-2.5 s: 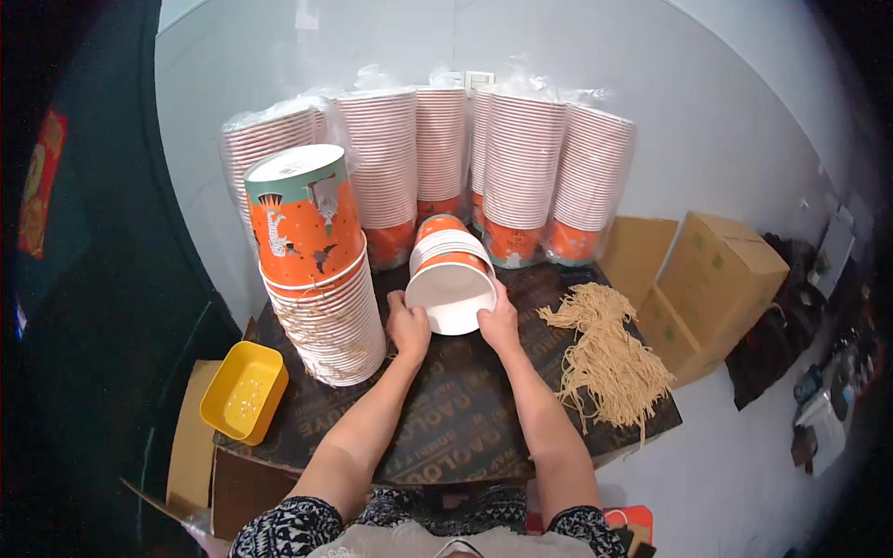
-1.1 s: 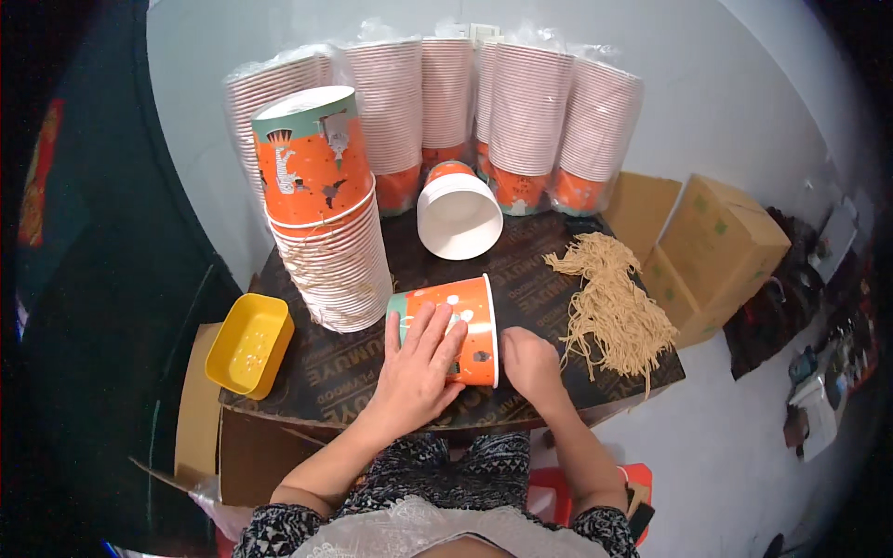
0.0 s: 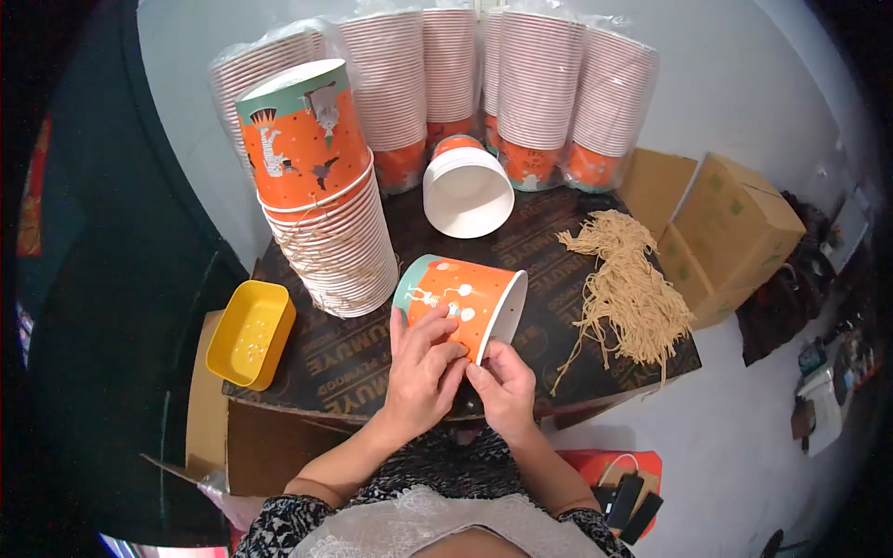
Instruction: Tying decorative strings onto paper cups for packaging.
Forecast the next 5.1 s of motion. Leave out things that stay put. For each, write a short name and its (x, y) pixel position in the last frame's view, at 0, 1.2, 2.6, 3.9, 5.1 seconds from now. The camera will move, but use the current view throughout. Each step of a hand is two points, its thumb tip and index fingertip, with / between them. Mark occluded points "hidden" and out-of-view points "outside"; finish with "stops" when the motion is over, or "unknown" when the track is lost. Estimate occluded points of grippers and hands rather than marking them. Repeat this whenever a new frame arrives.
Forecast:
tan twine string: hidden hidden (565, 360) (576, 350) (548, 382)
left hand: (462, 363)/(460, 352) (223, 328)/(223, 330) (335, 335)/(341, 330) (554, 369)/(553, 357) (492, 446)/(485, 440)
right hand: (468, 365)/(468, 357) (463, 366)/(468, 355) (568, 375)/(569, 368) (580, 362)/(584, 363) (579, 318)/(591, 293)

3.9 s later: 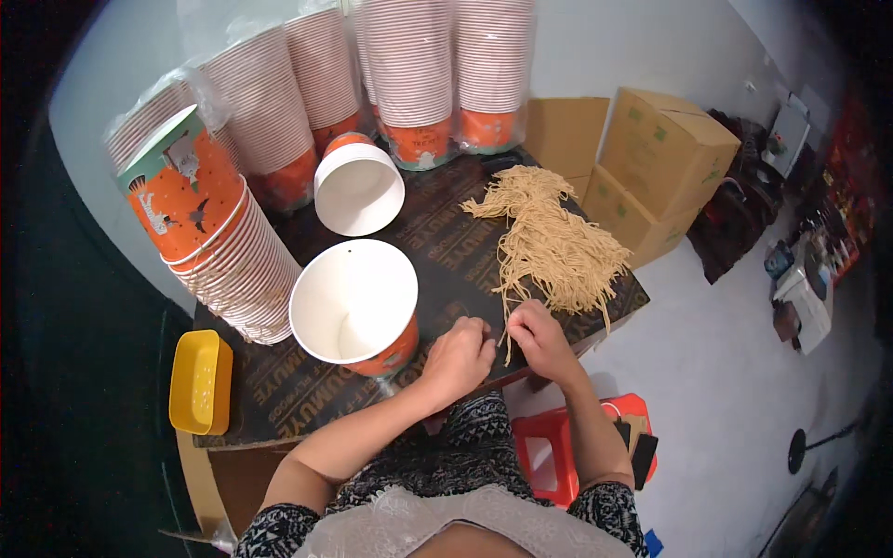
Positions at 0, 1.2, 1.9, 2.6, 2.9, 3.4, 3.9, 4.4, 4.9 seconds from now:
orange paper cup with white inside: (356, 307) (356, 307) (356, 307) (356, 307) (356, 307) (357, 313) (346, 327) stops
tan twine string: (504, 317) (480, 357) (463, 366) (449, 361) (442, 375) (450, 366) stops
left hand: (486, 342)/(483, 329) (440, 435)/(433, 430) (381, 417)/(378, 407) (398, 401)/(397, 394) (371, 395)/(373, 404) (341, 376)/(339, 365) (354, 379)/(347, 369) (342, 362)/(345, 352) (375, 372)/(379, 368)
right hand: (512, 328)/(516, 328) (505, 283)/(511, 254) (408, 406)/(407, 405) (410, 380)/(406, 383) (394, 397)/(394, 396) (407, 386)/(412, 388) (410, 385)/(414, 386) (401, 378)/(409, 382) (394, 370)/(399, 368)

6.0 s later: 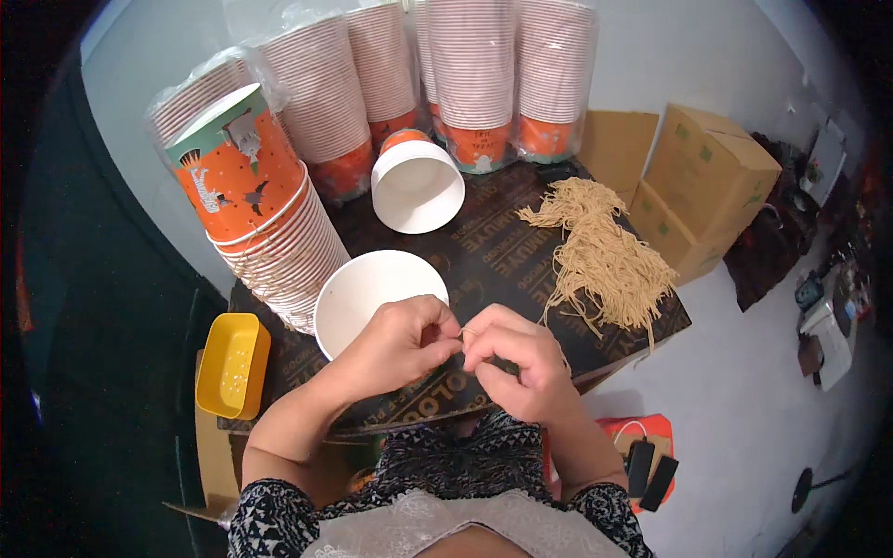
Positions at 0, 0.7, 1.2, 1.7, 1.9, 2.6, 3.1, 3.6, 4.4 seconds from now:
orange paper cup with white inside: (380, 310) (394, 311) (397, 310) (402, 311) (403, 312) (401, 312) (397, 307) (401, 301) (403, 300)
tan twine string: (470, 339) (471, 308) (466, 311) (467, 312) (462, 322) (458, 322) (452, 317) (458, 309) (451, 303)
left hand: (455, 341)/(446, 339) (453, 326)/(450, 334) (454, 329)/(450, 331) (457, 330)/(453, 329) (458, 329)/(452, 323) (445, 341)/(444, 332) (440, 331)/(435, 318) stops
right hand: (480, 361)/(479, 363) (470, 332)/(472, 318) (465, 330)/(467, 322) (464, 332)/(471, 321) (465, 336)/(471, 327) (465, 329)/(464, 318) (464, 323)/(454, 296) (468, 309)/(451, 312) (461, 311)/(452, 309)

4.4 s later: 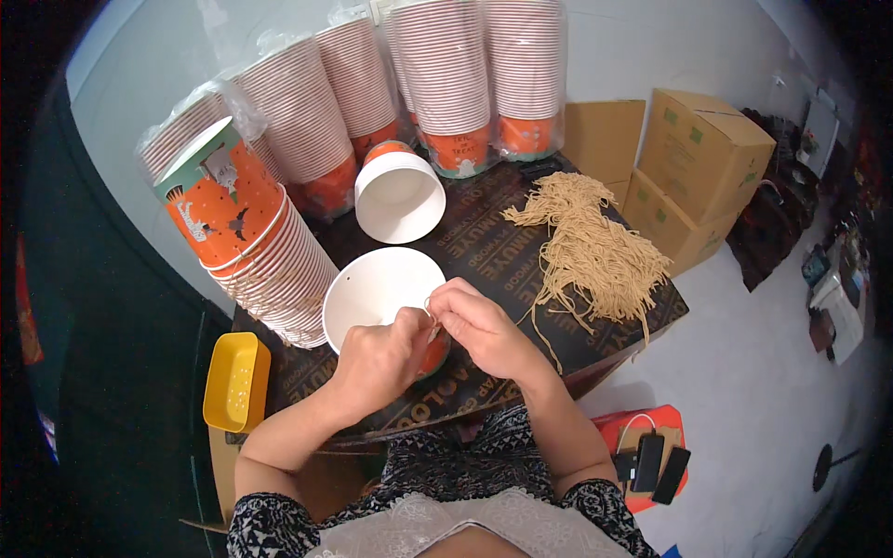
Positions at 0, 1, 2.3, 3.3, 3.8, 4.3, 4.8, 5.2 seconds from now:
tan twine string: (431, 310) (452, 325) (445, 340) (443, 337) (454, 337) (444, 335) (443, 329) (442, 328)
left hand: (425, 334)/(417, 321) (419, 332)/(415, 324) (426, 343)/(423, 336) (428, 342)/(422, 329) (430, 352)/(424, 341) (423, 345)/(427, 334) (428, 345)/(428, 328) (434, 337)/(426, 334)
right hand: (442, 317)/(433, 315) (453, 351)/(453, 348) (448, 338)/(447, 331) (454, 339)/(445, 337) (467, 336)/(462, 334) (456, 334)/(445, 333) (451, 329)/(442, 328) (450, 330)/(441, 327)

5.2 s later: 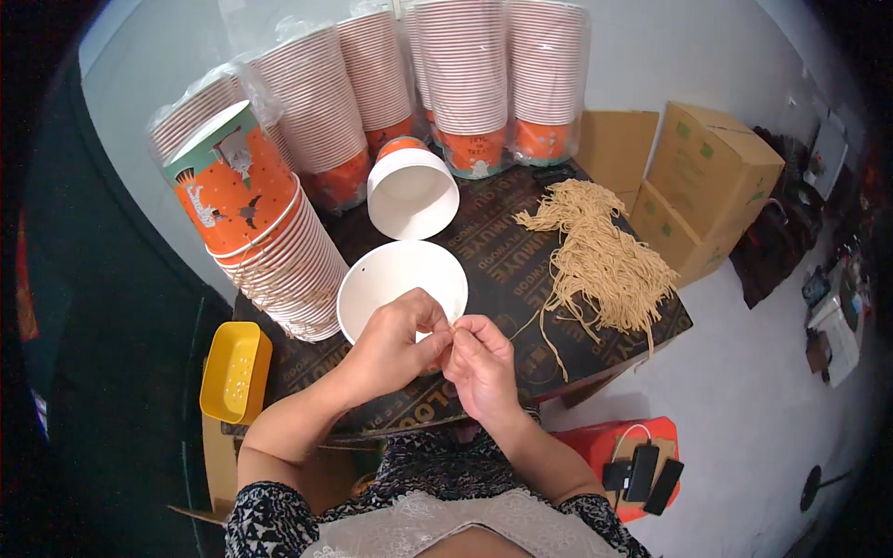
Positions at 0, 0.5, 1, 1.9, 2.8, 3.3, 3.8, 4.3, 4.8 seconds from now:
orange paper cup with white inside: (403, 303) (405, 303) (404, 303) (425, 306) (401, 310) stops
tan twine string: (453, 329) (474, 349) (497, 338) (542, 278) (475, 319) (464, 304) (456, 301) (456, 300) (449, 298)
left hand: (445, 338)/(436, 335) (436, 332)/(430, 334) (418, 329)/(419, 330) (369, 346)/(371, 340) (489, 406)/(490, 410) (450, 397)/(446, 400) (399, 381)/(402, 391) (389, 383)/(392, 392) (421, 341)/(436, 322)
right hand: (461, 332)/(452, 328) (500, 325)/(491, 322) (545, 302)/(540, 299) (610, 273)/(596, 272) (556, 316)/(545, 327) (463, 399)/(456, 384) (461, 372)/(469, 379) (451, 362)/(462, 369) (445, 356)/(454, 359)

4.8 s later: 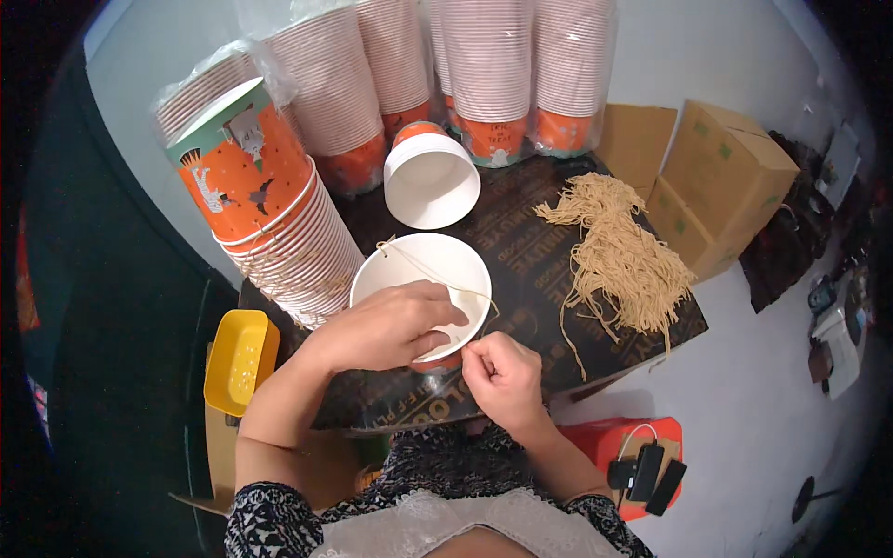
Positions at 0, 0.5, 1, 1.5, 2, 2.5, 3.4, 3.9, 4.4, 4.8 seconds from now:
tan twine string: (472, 292) (472, 299) (471, 308) (466, 291) (469, 291) (471, 295) (466, 286) (462, 290) (457, 302) (460, 292)
left hand: (441, 337)/(457, 317) (440, 341)/(434, 345) (466, 341)/(464, 344) (470, 330)/(464, 333) (472, 330)/(468, 334) (469, 323)/(457, 321) (459, 335)/(455, 319) (464, 338)/(459, 325) (445, 309)/(435, 315) (446, 326)/(439, 320)
right hand: (464, 352)/(474, 355) (471, 355)/(472, 351) (507, 334)/(502, 321) (485, 323)/(480, 311) (483, 335)/(480, 318) (483, 338)/(488, 332) (488, 327)/(486, 320) (483, 333)/(480, 325) (482, 361)/(484, 358) (477, 341)/(481, 338)

